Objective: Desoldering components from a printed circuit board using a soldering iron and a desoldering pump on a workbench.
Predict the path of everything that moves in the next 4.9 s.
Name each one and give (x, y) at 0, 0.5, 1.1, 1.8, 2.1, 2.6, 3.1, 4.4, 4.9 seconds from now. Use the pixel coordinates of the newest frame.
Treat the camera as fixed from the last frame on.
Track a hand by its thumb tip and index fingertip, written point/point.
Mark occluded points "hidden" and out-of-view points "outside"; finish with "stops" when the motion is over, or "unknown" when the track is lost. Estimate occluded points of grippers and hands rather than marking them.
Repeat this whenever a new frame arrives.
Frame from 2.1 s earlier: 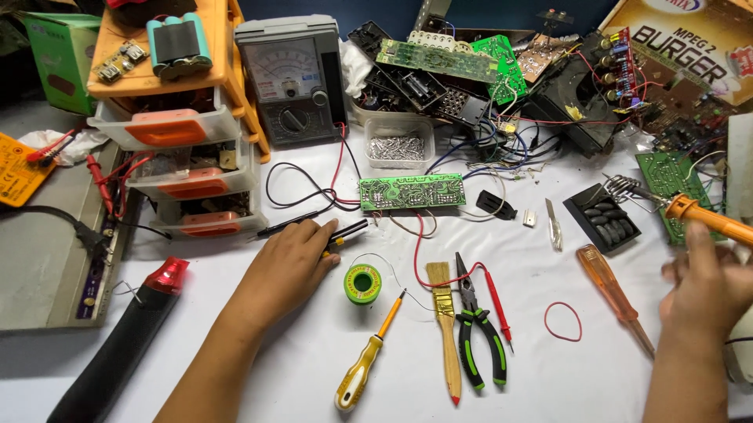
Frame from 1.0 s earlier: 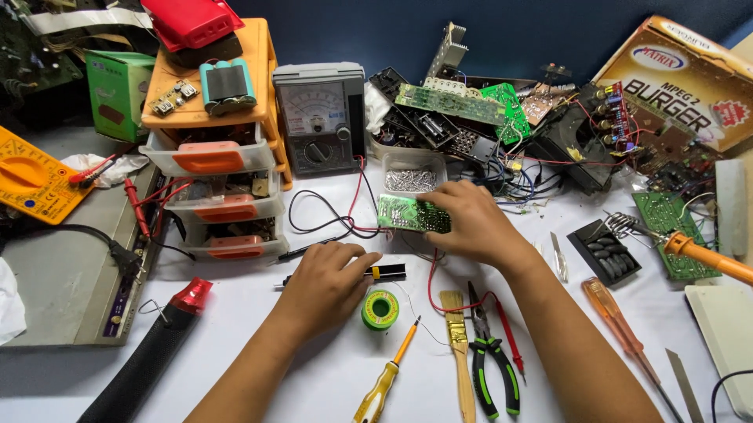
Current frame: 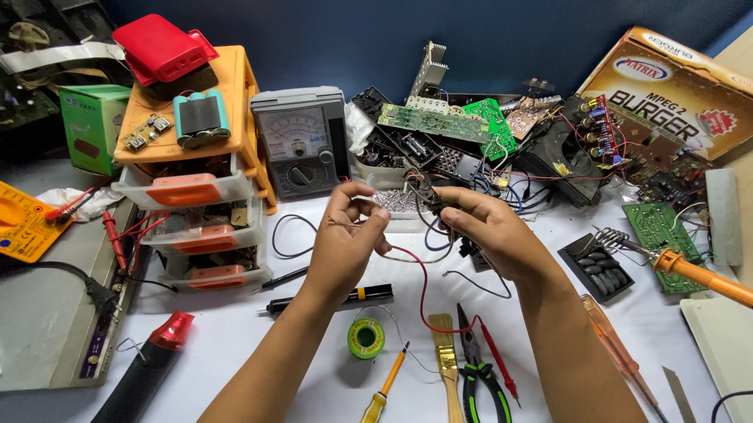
green printed circuit board with wires: (424, 194) (416, 208) (420, 202) (422, 206) (417, 209) (417, 208) (413, 216) (387, 223) (389, 226)
orange soldering iron: (685, 269) (685, 269) (685, 269) (685, 269) (685, 269) (685, 269) (685, 269) (692, 273) (733, 295)
left hand: (384, 214)/(373, 194) (397, 215)/(399, 218) (390, 214)/(395, 217) (393, 216)/(392, 206) (392, 217)/(398, 207) (390, 215)/(396, 214) (383, 221)/(389, 219) (362, 235)/(356, 214) (364, 234)/(356, 216)
right hand: (445, 210)/(425, 191) (428, 233)/(414, 202) (417, 230)/(419, 185) (416, 236)/(430, 177) (411, 241)/(425, 181) (410, 239)/(425, 180) (409, 245)/(415, 196) (734, 287)/(740, 284) outside/(742, 314)

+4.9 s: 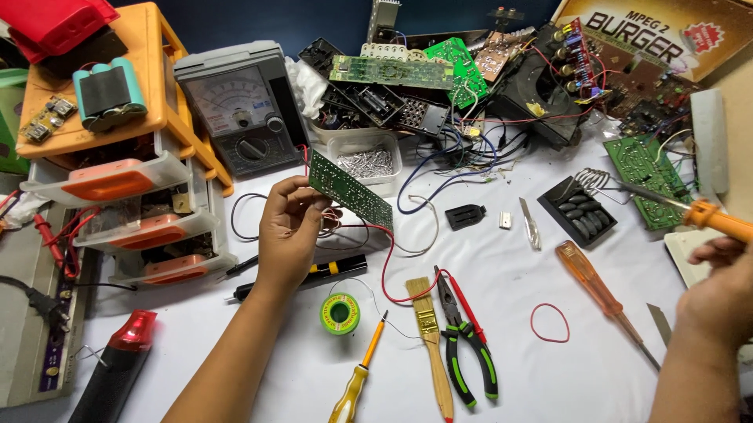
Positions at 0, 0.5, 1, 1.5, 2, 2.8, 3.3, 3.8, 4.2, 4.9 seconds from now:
green printed circuit board with wires: (351, 192) (357, 203) (357, 202) (364, 203) stops
orange soldering iron: (718, 221) (634, 216) (475, 207) (437, 226) (430, 215) (424, 216) (423, 219) stops
left hand: (322, 204)/(311, 184) (327, 224)/(324, 216) (324, 231)/(317, 228) (333, 236)/(320, 234) (332, 239)/(329, 227) stops
right hand: (751, 242)/(726, 240) (742, 273)/(716, 261) (502, 217)/(503, 204) (464, 240)/(457, 236) (461, 228)/(455, 226) (456, 230)/(449, 227) (457, 232)/(451, 228) (459, 233)/(454, 230) (455, 236)/(451, 232) (452, 235)/(447, 234)

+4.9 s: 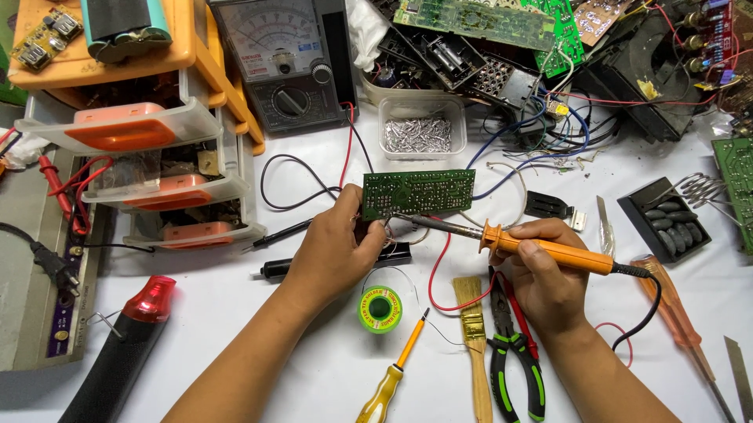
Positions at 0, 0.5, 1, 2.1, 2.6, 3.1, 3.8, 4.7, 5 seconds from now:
orange soldering iron: (518, 244) (517, 245) (518, 243) (516, 245) (517, 245) (526, 244) (523, 241) (540, 245) (622, 246)
left hand: (376, 227)/(371, 216) (375, 226)/(372, 214) (373, 227)/(372, 214) (373, 228)/(373, 215) (373, 228)/(373, 217) (373, 228)/(373, 215) (373, 227)/(371, 213) (361, 222)/(369, 210) (361, 220)/(362, 209)
right hand: (523, 244)/(514, 240) (520, 246)/(515, 243) (521, 246)/(511, 240) (521, 245)/(512, 241) (521, 245)/(514, 240) (534, 244)/(528, 239) (529, 240)/(520, 237) (550, 242)/(539, 235) (626, 240)/(613, 231)

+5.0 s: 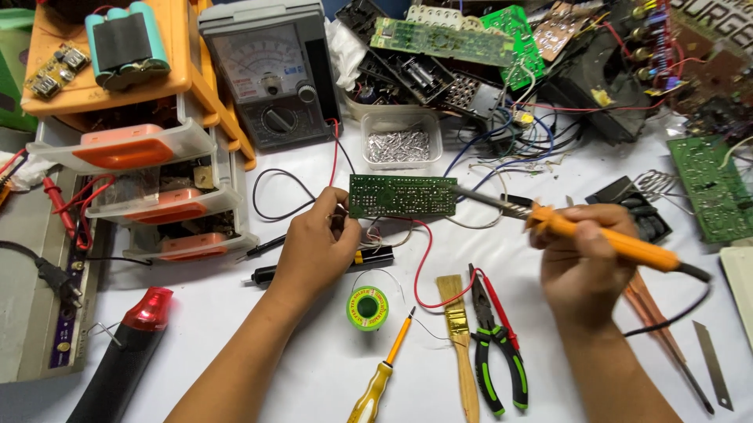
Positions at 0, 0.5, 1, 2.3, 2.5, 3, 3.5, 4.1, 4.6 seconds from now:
green printed circuit board with wires: (402, 196) (401, 200) (401, 200) (402, 200) (402, 200) (399, 194) (481, 196) (465, 241) (473, 237)
orange soldering iron: (567, 229) outside outside (746, 218) stops
left hand: (348, 224)/(349, 214) (348, 223)/(347, 220) (344, 225)/(347, 221) (343, 222)/(348, 219) (343, 221)/(350, 218) (342, 219)/(353, 209) (346, 200)/(346, 189) (466, 79)/(465, 62) (510, 34)/outside
right hand: (582, 229)/(572, 222) outside outside (720, 251)/(725, 251) (603, 297)/(603, 289) (417, 220)/(409, 172) (482, 232)/(486, 176) (472, 268)/(471, 217) (488, 264)/(489, 209)

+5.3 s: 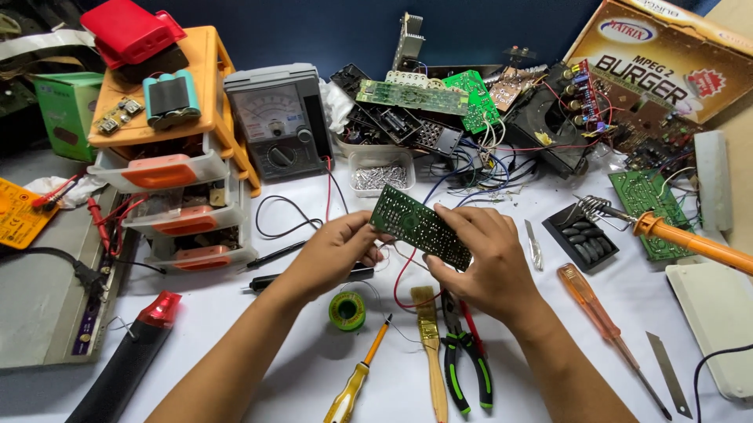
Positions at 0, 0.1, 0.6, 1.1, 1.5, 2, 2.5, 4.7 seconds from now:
green printed circuit board with wires: (421, 228) (420, 224) (406, 229) (399, 232) (396, 233) (399, 235) (398, 234) (405, 229)
orange soldering iron: (665, 231) (665, 231) (665, 231) (665, 231) (665, 231) (665, 231) (665, 231) (726, 226)
black and yellow desoldering pump: (344, 275) (344, 275) (344, 275) (344, 275) (344, 275) (325, 284) (293, 239) (310, 210)
left hand: (377, 227)/(394, 224) (386, 240)/(398, 233) (373, 248)/(380, 236) (375, 250)/(379, 237) (365, 256)/(372, 214) (329, 286)/(333, 258) (293, 260)/(297, 231) (300, 217)/(309, 190)
right hand: (432, 255)/(436, 207) (428, 253)/(434, 205) (419, 253)/(416, 208) (412, 255)/(407, 211) (409, 255)/(405, 215) (416, 253)/(410, 219) (421, 251)/(415, 218) (732, 229)/(709, 216)

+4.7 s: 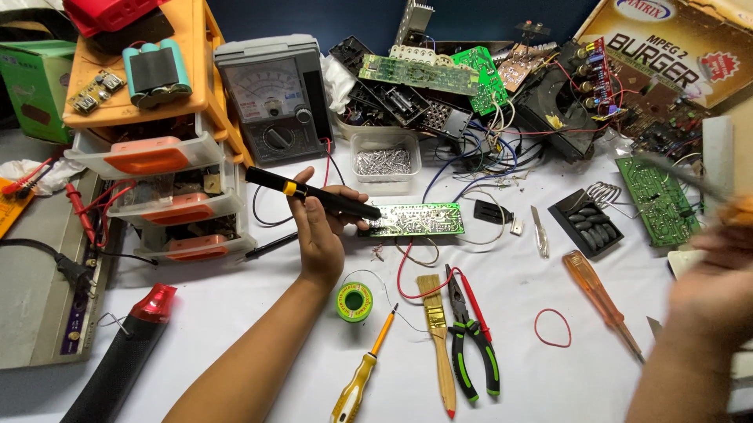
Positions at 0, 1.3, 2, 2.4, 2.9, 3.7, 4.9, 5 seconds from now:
orange soldering iron: (741, 211) (497, 229) (489, 229) (490, 229) (489, 229) (489, 229) (520, 223) (520, 224)
black and yellow desoldering pump: (312, 194) (332, 195) (339, 195) (338, 195) (342, 195) (354, 197) (325, 145) (331, 121)
left hand: (303, 202)/(311, 173) (332, 210)/(340, 184) (343, 209)/(349, 186) (344, 209)/(350, 187) (347, 212)/(355, 186) (364, 214)/(367, 191) (324, 144)/(324, 127) (304, 114)/(332, 114)
right hand: (747, 215)/(723, 201) (506, 220)/(498, 222) (497, 221)/(491, 225) (498, 223)/(493, 225) (498, 222)/(492, 224) (497, 223)/(492, 225) (531, 216)/(523, 219) (527, 217)/(523, 221)

